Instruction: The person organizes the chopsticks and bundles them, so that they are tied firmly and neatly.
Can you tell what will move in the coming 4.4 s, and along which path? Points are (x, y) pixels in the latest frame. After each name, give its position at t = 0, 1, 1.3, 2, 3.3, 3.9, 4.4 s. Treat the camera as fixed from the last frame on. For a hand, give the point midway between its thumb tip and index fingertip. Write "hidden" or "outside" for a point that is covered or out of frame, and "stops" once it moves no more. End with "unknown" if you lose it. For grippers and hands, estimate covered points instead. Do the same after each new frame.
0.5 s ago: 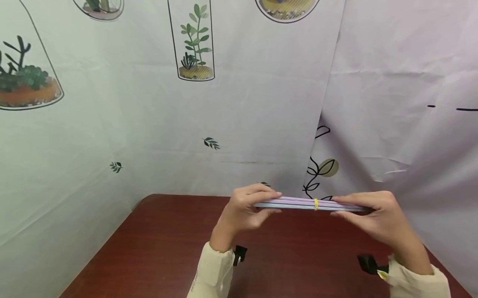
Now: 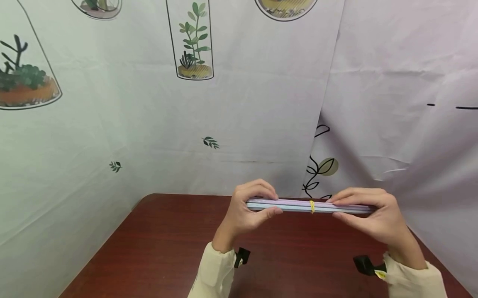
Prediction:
bundle of pastel chopsticks with yellow band: (308, 206) (313, 205) (303, 193) (293, 184) (283, 200) (275, 209) hidden
left hand: (277, 210) (283, 212) (277, 202) (266, 185) (258, 202) (252, 213) unknown
right hand: (334, 213) (340, 213) (330, 193) (317, 182) (300, 206) (292, 213) unknown

